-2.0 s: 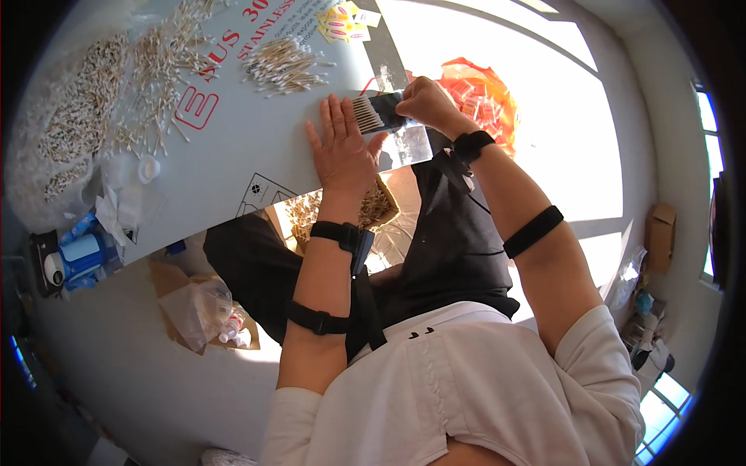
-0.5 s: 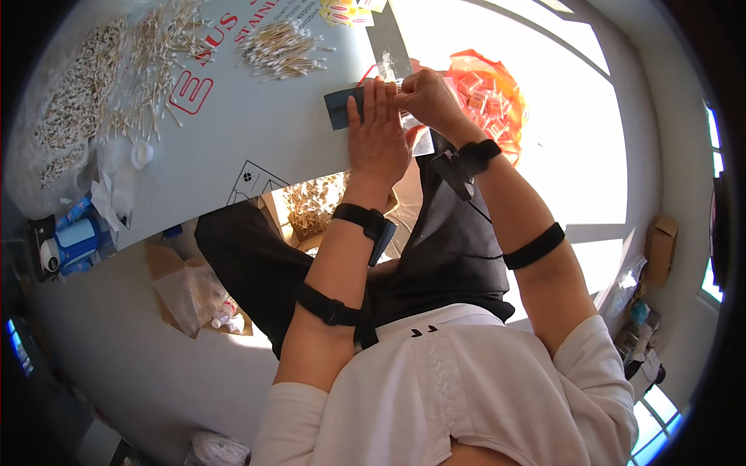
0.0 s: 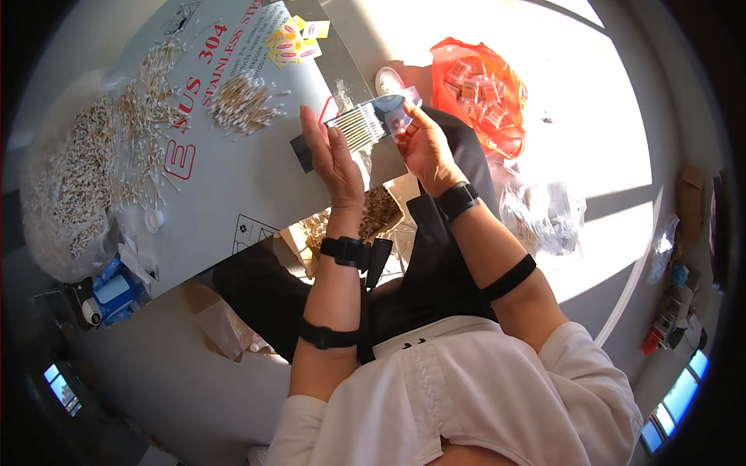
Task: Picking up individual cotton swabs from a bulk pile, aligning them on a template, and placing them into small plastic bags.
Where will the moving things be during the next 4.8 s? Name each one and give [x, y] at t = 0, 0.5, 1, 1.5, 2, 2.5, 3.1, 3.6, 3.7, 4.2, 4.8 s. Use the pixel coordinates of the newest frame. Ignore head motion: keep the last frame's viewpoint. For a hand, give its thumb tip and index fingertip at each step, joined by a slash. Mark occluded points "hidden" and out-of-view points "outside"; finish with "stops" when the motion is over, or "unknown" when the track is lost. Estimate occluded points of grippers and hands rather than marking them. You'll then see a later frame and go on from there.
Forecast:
row of cotton swabs: [357, 126] [363, 126] [369, 124] [370, 123] [373, 127] [373, 132] [367, 129] stops
small clear plastic bag: [382, 116] [377, 120] [382, 116] [383, 117] [392, 116] [390, 121] [385, 120] [379, 119] [377, 119] [378, 119] [398, 112]
yellow paper label: hidden hidden hidden hidden hidden [285, 44] [324, 104] [353, 138] [354, 138] [364, 130] [370, 128]
right hand: [404, 102]/[404, 111] [384, 100]/[380, 103] [381, 100]/[377, 106] [391, 100]/[383, 107] [393, 103]/[388, 106] [391, 110]/[386, 111] [388, 105]/[385, 109] [385, 105]/[380, 108] [384, 104]/[378, 108] [383, 104]/[376, 107] [373, 115]/[377, 104]

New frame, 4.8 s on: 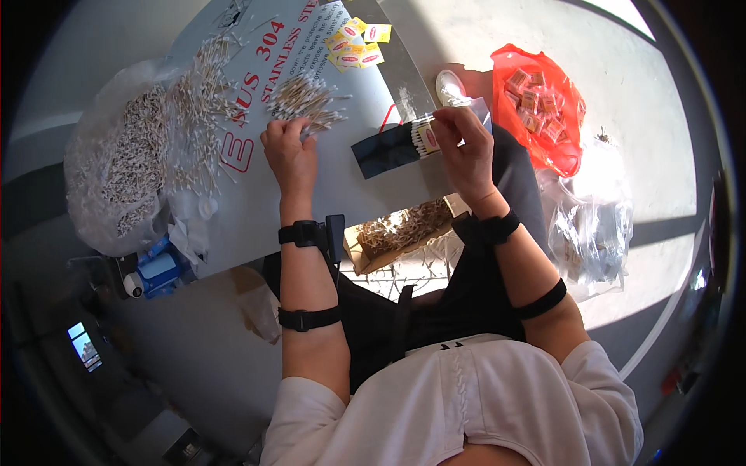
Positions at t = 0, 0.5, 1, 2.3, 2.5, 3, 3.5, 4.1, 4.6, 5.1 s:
yellow paper label: [430, 137] [446, 133] stops
row of cotton swabs: hidden [361, 149] [353, 172] [359, 168] [355, 167] [361, 158] [351, 165] stops
left hand: [308, 137]/[304, 124] [350, 156]/[346, 149] [321, 127]/[314, 117] [335, 149]/[330, 148] [329, 149]/[325, 144] [341, 153]/[338, 150] [323, 137]/[312, 134] [340, 127]/[331, 130] [326, 147]/[327, 147] [332, 154]/[333, 152]
right hand: [434, 126]/[438, 116] [370, 145]/[367, 133] [371, 164]/[374, 162] [373, 170]/[376, 168] stops

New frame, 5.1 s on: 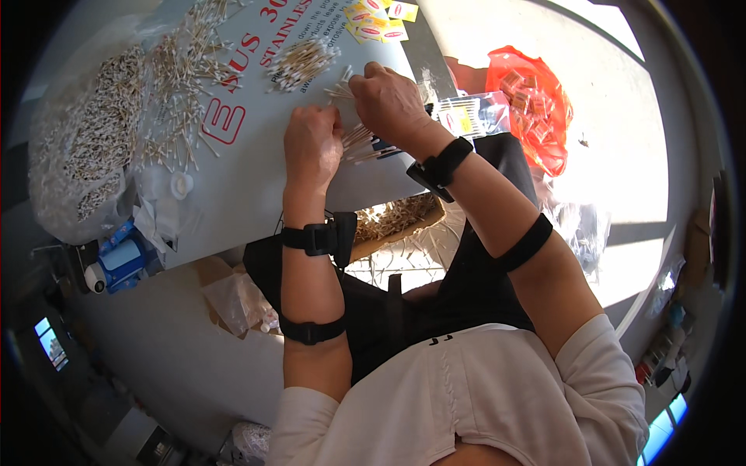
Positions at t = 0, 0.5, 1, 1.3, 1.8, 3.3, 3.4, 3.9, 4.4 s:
row of cotton swabs: [358, 142] [361, 139] [372, 134] [376, 133] [376, 133] [373, 138] [375, 138] [385, 135] [384, 129]
left hand: [332, 130]/[335, 129] [325, 136]/[314, 116] [348, 134]/[337, 118] [355, 148]/[356, 143] [347, 126]/[347, 120] [362, 197]/[361, 190] [360, 187]/[360, 179] [404, 150]/[358, 111] [389, 135]/[353, 102]
right hand: [357, 101]/[358, 91] [388, 102]/[378, 86] [396, 105]/[383, 90] [401, 102]/[384, 90] [406, 101]/[394, 91] [391, 114]/[382, 102] [396, 111]/[388, 100] [414, 106]/[401, 92] [409, 108]/[398, 95]

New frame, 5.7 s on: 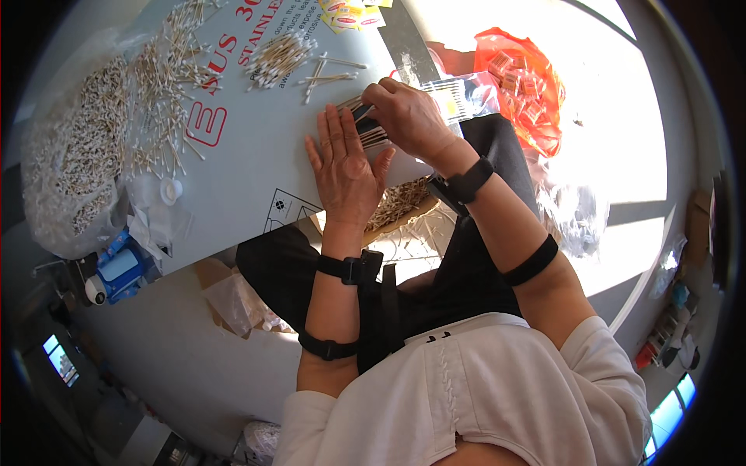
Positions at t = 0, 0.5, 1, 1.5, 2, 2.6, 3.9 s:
right hand: [374, 111]/[376, 106] [380, 106]/[381, 102] [370, 99]/[363, 78] [370, 89]/[361, 74] [396, 93]/[381, 76] [387, 94]/[374, 73] [409, 140]/[404, 130]

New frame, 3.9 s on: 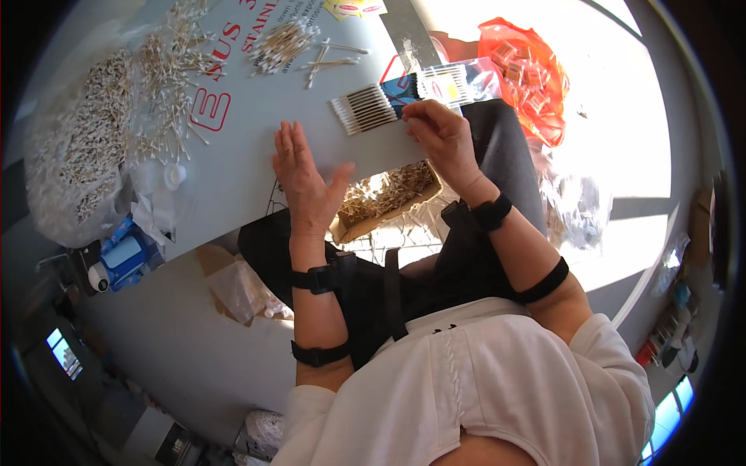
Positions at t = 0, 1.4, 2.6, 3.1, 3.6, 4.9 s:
right hand: [411, 123]/[406, 114] [398, 120]/[391, 109] [391, 99]/[387, 92] [391, 100]/[386, 88] [384, 94]/[383, 92] [389, 118]/[368, 90]

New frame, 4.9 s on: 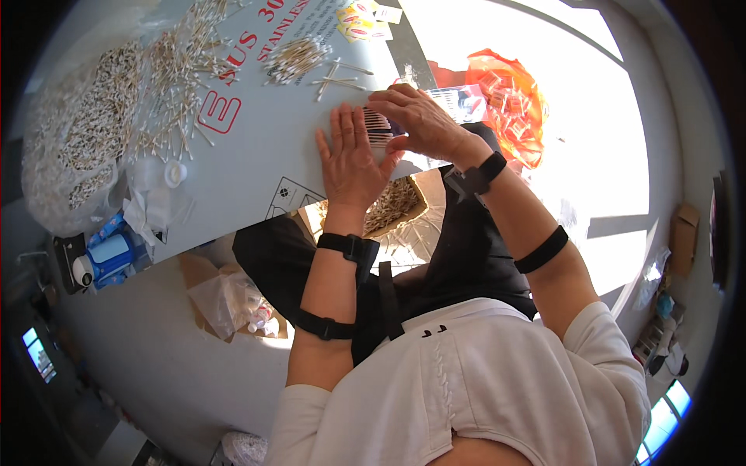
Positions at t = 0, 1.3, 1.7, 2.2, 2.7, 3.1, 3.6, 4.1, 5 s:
small clear plastic bag: [456, 104] [456, 104] [435, 102] [428, 105] [432, 108] [437, 107] [441, 106] [445, 105] [451, 106]
row of cotton swabs: [375, 127] [376, 122] [398, 115] [420, 116] [414, 112] [426, 110] [430, 108] [428, 110] [437, 110]
right hand: [386, 136]/[370, 108] [397, 103]/[391, 80] [427, 121]/[436, 85] [441, 112]/[446, 85] [450, 88]/[434, 88] [449, 89]/[429, 91] [457, 97]/[442, 101] [451, 104]/[447, 104] [431, 130]/[445, 134]

